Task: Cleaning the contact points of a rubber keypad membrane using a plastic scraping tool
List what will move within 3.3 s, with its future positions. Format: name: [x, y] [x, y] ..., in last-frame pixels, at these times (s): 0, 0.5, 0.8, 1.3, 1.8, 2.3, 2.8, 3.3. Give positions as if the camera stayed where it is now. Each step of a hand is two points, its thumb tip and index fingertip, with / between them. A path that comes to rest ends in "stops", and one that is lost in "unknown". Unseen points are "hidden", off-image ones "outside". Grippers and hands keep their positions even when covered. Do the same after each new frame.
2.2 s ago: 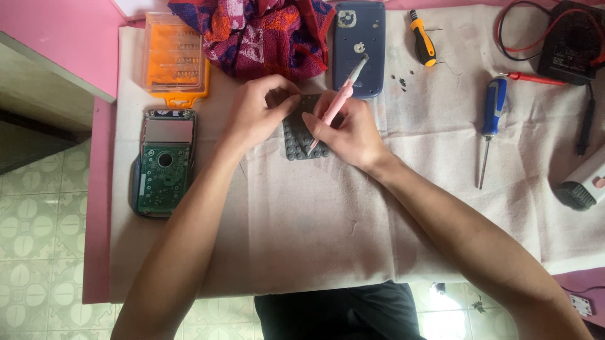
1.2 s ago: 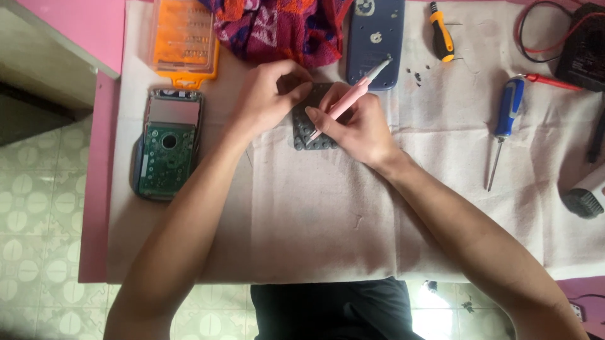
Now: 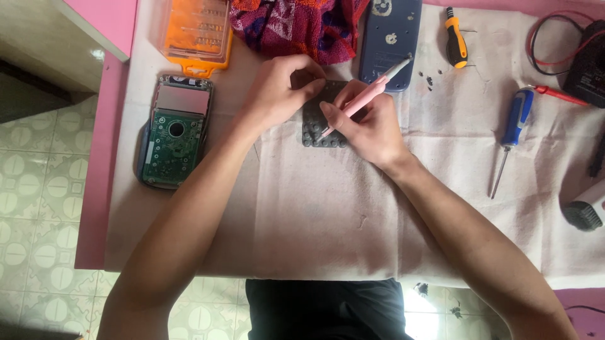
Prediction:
pink double-ended scraping tool: [362, 100] [364, 100] [357, 104] [357, 104] [358, 103] [385, 89] [407, 56] [424, 53]
grey rubber keypad membrane: [321, 115] [321, 115] [321, 114] [322, 112] [322, 113] [324, 114] [325, 115] [333, 138]
left hand: [324, 84]/[326, 79] [323, 84]/[325, 78] [322, 84]/[327, 79] [322, 82]/[326, 79] [322, 84]/[326, 80] [321, 84]/[324, 79] [324, 93]/[330, 82] [323, 116]/[337, 107]
right hand: [324, 106]/[336, 117] [322, 106]/[333, 116] [313, 115]/[325, 125] [315, 114]/[330, 122] [315, 115]/[328, 123] [343, 95]/[344, 98] [415, 36]/[381, 38] [433, 25]/[411, 42]

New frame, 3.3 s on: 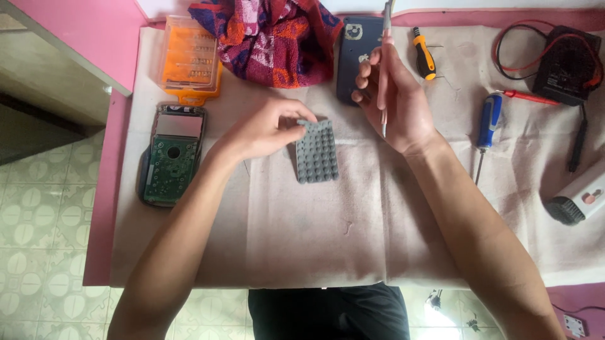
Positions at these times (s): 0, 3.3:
pink double-ended scraping tool: [385, 71] [515, 183]
grey rubber keypad membrane: [316, 151] [381, 139]
red and purple patterned towel: [274, 41] [105, 310]
left hand: [304, 132]/[317, 123] [86, 324]/[132, 273]
right hand: [390, 46]/[373, 62] [139, 301]/[137, 304]

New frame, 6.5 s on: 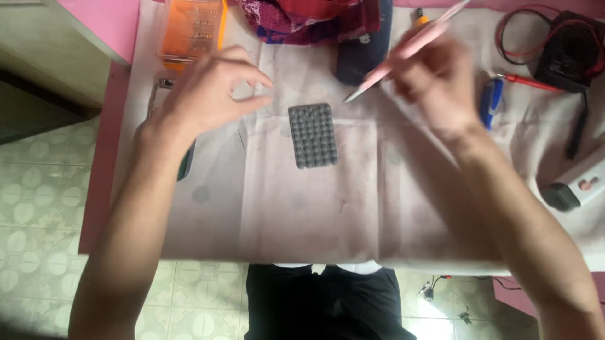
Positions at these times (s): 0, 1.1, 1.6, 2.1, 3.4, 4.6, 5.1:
pink double-ended scraping tool: [408, 49] [402, 99] [382, 116] [357, 133] [380, 114] [363, 128] [364, 131]
grey rubber keypad membrane: [313, 136] [324, 137] [310, 169] stops
left hand: [266, 99]/[268, 87] [316, 192]/[312, 166] [301, 213]/[293, 201] [295, 211]/[300, 192] [294, 212]/[300, 194] [282, 186]/[288, 171] [283, 184]/[290, 170]
right hand: [389, 57]/[393, 63] [375, 104]/[380, 108] [359, 126]/[361, 128] [332, 147]/[332, 160] [354, 122]/[348, 121] [333, 135]/[332, 129] [335, 141]/[332, 131]

